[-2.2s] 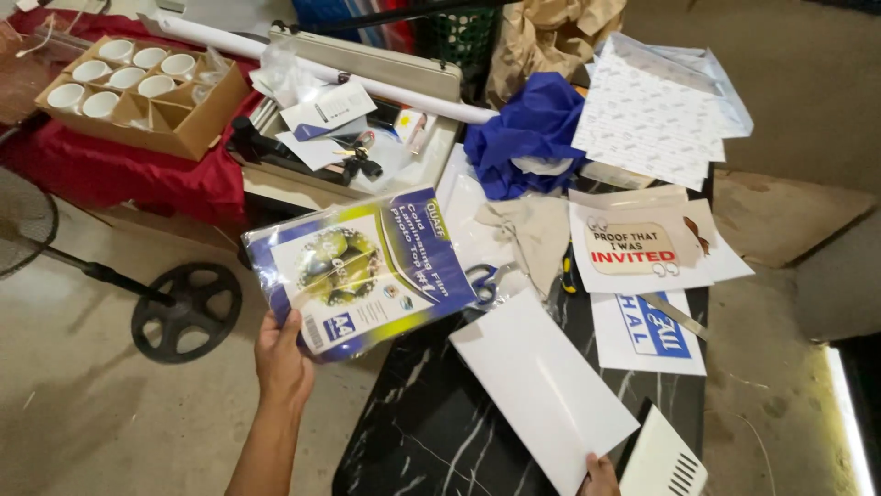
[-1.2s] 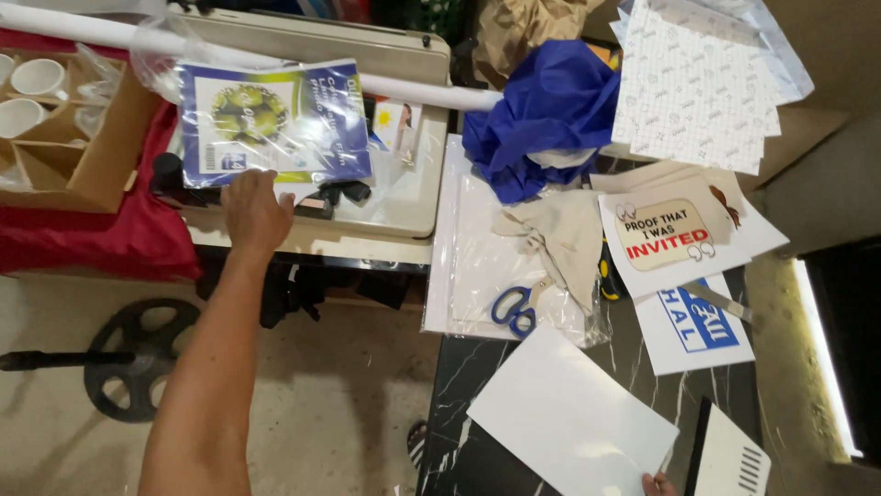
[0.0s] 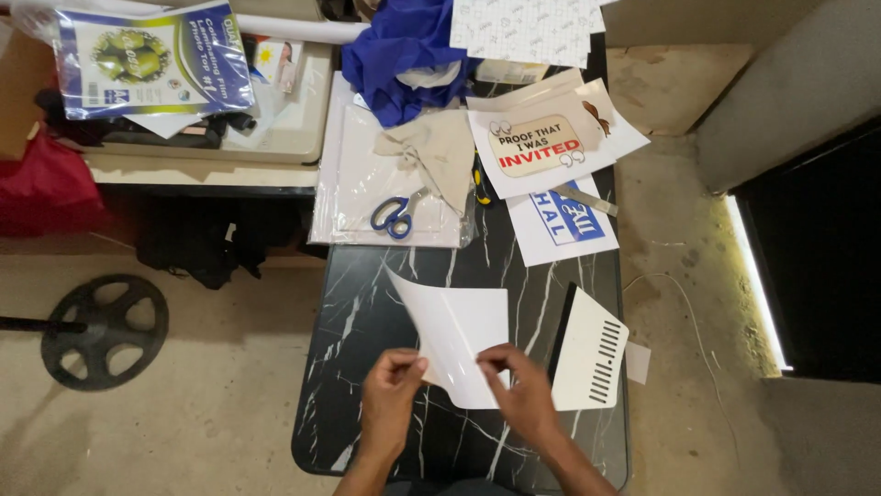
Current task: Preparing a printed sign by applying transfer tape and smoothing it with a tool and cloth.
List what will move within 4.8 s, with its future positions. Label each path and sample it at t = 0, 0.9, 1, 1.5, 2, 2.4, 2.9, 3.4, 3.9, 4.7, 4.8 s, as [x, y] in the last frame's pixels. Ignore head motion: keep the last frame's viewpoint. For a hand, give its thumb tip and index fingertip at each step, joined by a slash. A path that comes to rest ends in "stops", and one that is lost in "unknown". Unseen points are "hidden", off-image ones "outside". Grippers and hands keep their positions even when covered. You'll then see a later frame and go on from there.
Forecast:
transfer film sheet with white backing: [461, 338] [484, 326] [483, 327] [481, 330] [481, 328] [479, 330] [479, 333] [482, 332] [482, 332] [360, 326] [372, 317]
left hand: [421, 362]/[421, 362] [449, 376]/[455, 368] [449, 376]/[456, 369] [451, 378]/[451, 383] [452, 379]/[453, 384] [455, 381]/[456, 386] [458, 383]/[458, 387] [461, 385]/[462, 387] [460, 383]/[465, 385] [440, 368]/[431, 364] [468, 356]/[459, 351]
right hand: [489, 367]/[487, 357] [456, 388]/[459, 374] [458, 387]/[459, 373] [460, 393]/[460, 380] [464, 391]/[459, 386] [464, 391]/[463, 390] [467, 393]/[464, 390] [471, 389]/[467, 388] [472, 386]/[470, 375] [446, 377]/[452, 360] [468, 359]/[472, 347]

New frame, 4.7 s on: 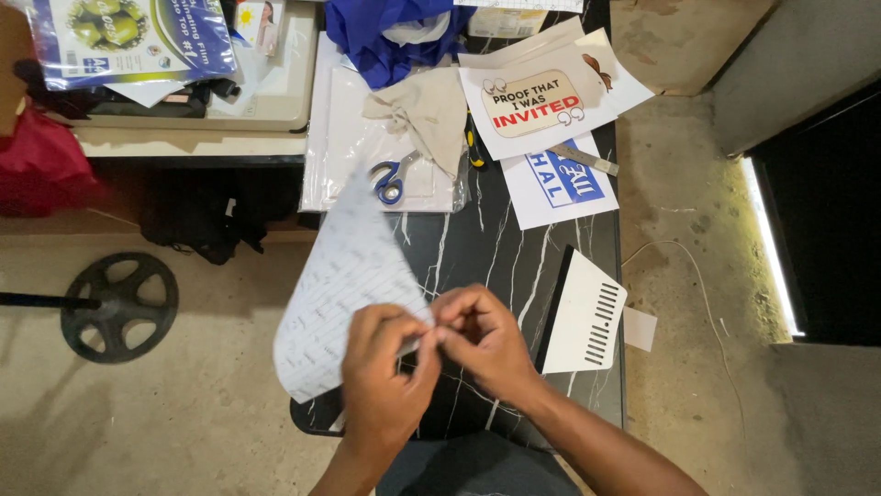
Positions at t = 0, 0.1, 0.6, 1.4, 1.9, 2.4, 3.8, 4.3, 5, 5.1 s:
transfer film sheet with white backing: [344, 289] [361, 284] [412, 296] [408, 299] [408, 300] [408, 300] [400, 302] stops
left hand: [427, 332]/[417, 327] [460, 321]/[450, 316] [478, 330]/[468, 329] [474, 333]/[468, 334] [473, 310]/[467, 311] [481, 299]/[471, 304] [461, 286]/[463, 270] [468, 309]/[460, 271] [463, 313]/[459, 262] [463, 313]/[459, 261]
right hand: [435, 341]/[441, 324] [462, 325]/[466, 314] [486, 329]/[492, 328] [484, 319]/[493, 312] [483, 315]/[485, 300] [481, 306]/[477, 278] [483, 306]/[484, 275] [483, 308]/[483, 276] [472, 299]/[462, 258] [471, 301]/[463, 259]

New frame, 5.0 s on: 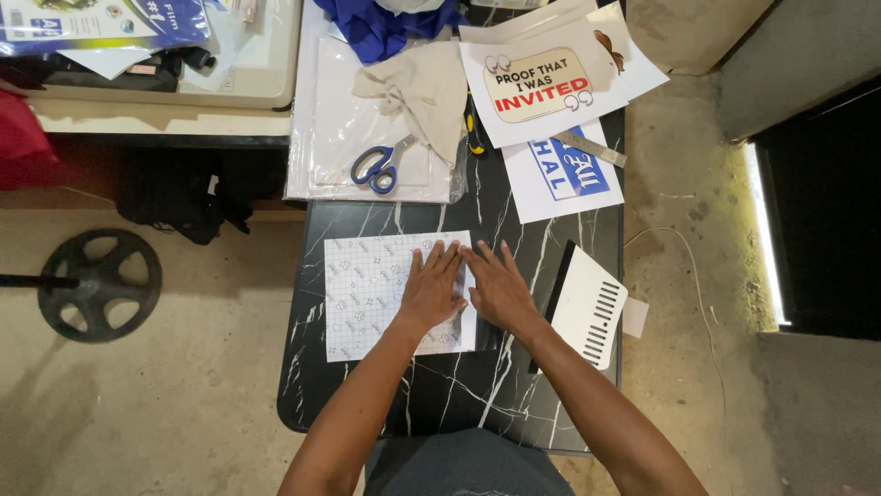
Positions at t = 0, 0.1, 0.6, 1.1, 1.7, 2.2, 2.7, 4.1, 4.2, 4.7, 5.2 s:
left hand: [462, 305]/[459, 251] [462, 304]/[459, 251] [460, 303]/[457, 251] [461, 303]/[459, 250] [457, 305]/[459, 248] [458, 304]/[459, 249] [460, 304]/[460, 249] [468, 357]/[460, 316] [445, 344]/[449, 311] [403, 349]/[418, 315] [402, 340]/[413, 310]
right hand: [472, 292]/[463, 249] [471, 294]/[463, 250] [464, 290]/[463, 237] [497, 294]/[472, 249] [498, 335]/[476, 288] [501, 359]/[478, 312] [501, 380]/[480, 343] [529, 300]/[468, 310] [511, 294]/[480, 293] [605, 206]/[619, 206] [610, 207]/[616, 209]

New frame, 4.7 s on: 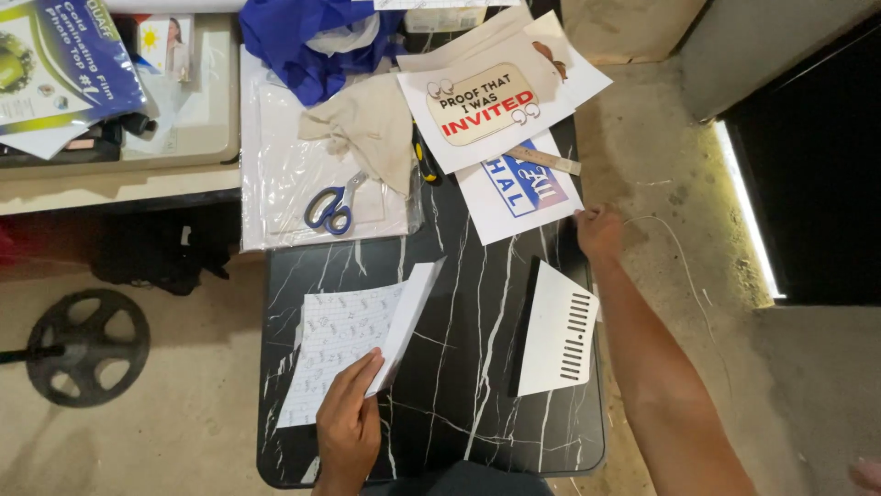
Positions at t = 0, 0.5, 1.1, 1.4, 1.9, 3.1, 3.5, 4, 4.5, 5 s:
transfer film sheet with white backing: [358, 342] [356, 339] [339, 323] [222, 377] [209, 394] [244, 433] [237, 420] [256, 417] [417, 400] [433, 379]
blue Sana All Mahal printed sign: [520, 187] [521, 189] [500, 194] [475, 320] [428, 343] [421, 338] [419, 342] [415, 269] stops
left hand: [366, 395]/[378, 358] [365, 385]/[373, 353] [315, 388]/[322, 363] [162, 424]/[170, 415] [126, 455]/[140, 436] outside/[165, 473] [149, 494]/[162, 465] [162, 485]/[181, 455] [336, 357]/[349, 343] [364, 313]/[363, 307]
right hand: [576, 211]/[592, 209] [581, 212]/[588, 213] [581, 226]/[565, 228] [530, 418]/[517, 417] [500, 414]/[500, 423] [397, 285]/[382, 280] [398, 282]/[382, 262] [531, 239]/[515, 248] [488, 324]/[488, 314] [481, 303]/[487, 294]

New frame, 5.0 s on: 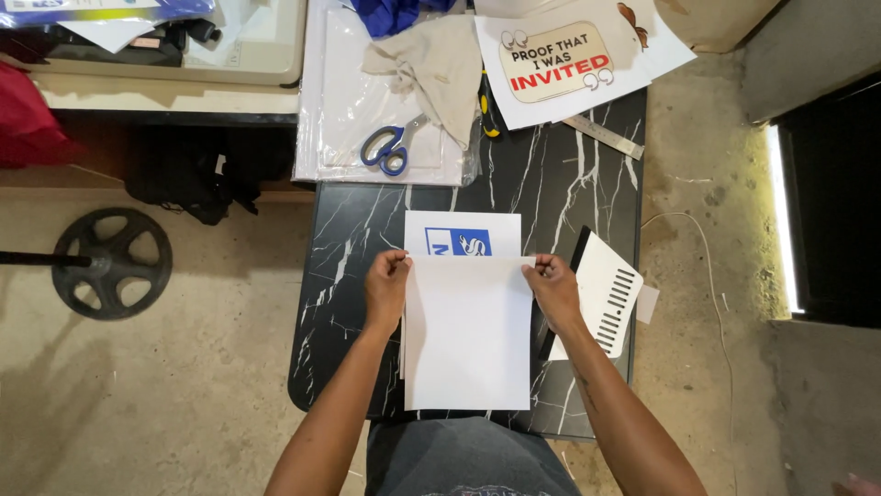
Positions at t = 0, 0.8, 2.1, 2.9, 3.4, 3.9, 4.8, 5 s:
transfer film sheet with white backing: [468, 332] [465, 318] [466, 306] stops
left hand: [410, 259]/[408, 255] [408, 238]/[407, 242] [410, 227]/[404, 236] [411, 227]/[404, 237] [411, 227]/[403, 236] [411, 227]/[403, 235] [433, 258]/[423, 222] [433, 259]/[425, 222]
right hand: [524, 266]/[530, 259] [527, 238]/[528, 245] [522, 228]/[527, 238] [522, 230]/[527, 238] [524, 230]/[534, 222] [449, 260]/[458, 224] [451, 254]/[454, 225] [437, 258]/[440, 226]

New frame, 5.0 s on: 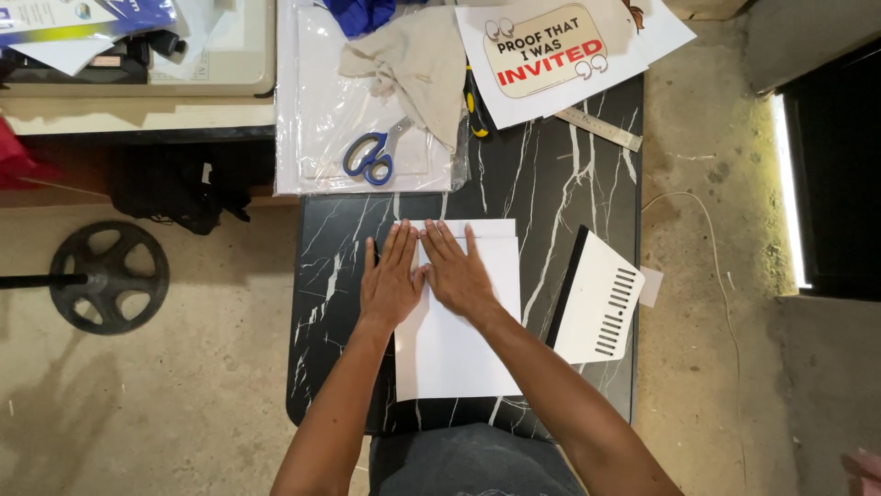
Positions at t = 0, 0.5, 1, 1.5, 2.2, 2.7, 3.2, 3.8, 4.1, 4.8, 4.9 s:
transfer film sheet with white backing: [457, 320] [457, 320] [457, 320] [457, 320] [457, 320] [457, 320] [457, 320] [445, 315] [458, 261] [521, 275] [521, 275]
blue Sana All Mahal printed sign: [475, 227] [475, 227] [475, 227] [475, 227] [475, 227] [475, 227] [475, 227] [511, 252] [542, 359] [515, 358] [515, 358]
left hand: [424, 267]/[413, 228] [425, 265]/[413, 227] [427, 264]/[415, 225] [427, 265]/[415, 226] [426, 266]/[413, 225] [478, 266]/[462, 228] [412, 275]/[382, 250] [447, 262]/[439, 249] [526, 328]/[528, 305] [484, 400]/[487, 358] [487, 391]/[489, 350]
right hand: [427, 266]/[429, 231] [497, 257]/[505, 224] [490, 255]/[491, 227] [506, 241]/[502, 220] [489, 259]/[494, 224] [501, 260]/[504, 225] [502, 264]/[505, 229] [517, 270]/[518, 230] [545, 330]/[540, 314] [597, 308]/[647, 295] [608, 304]/[631, 298]

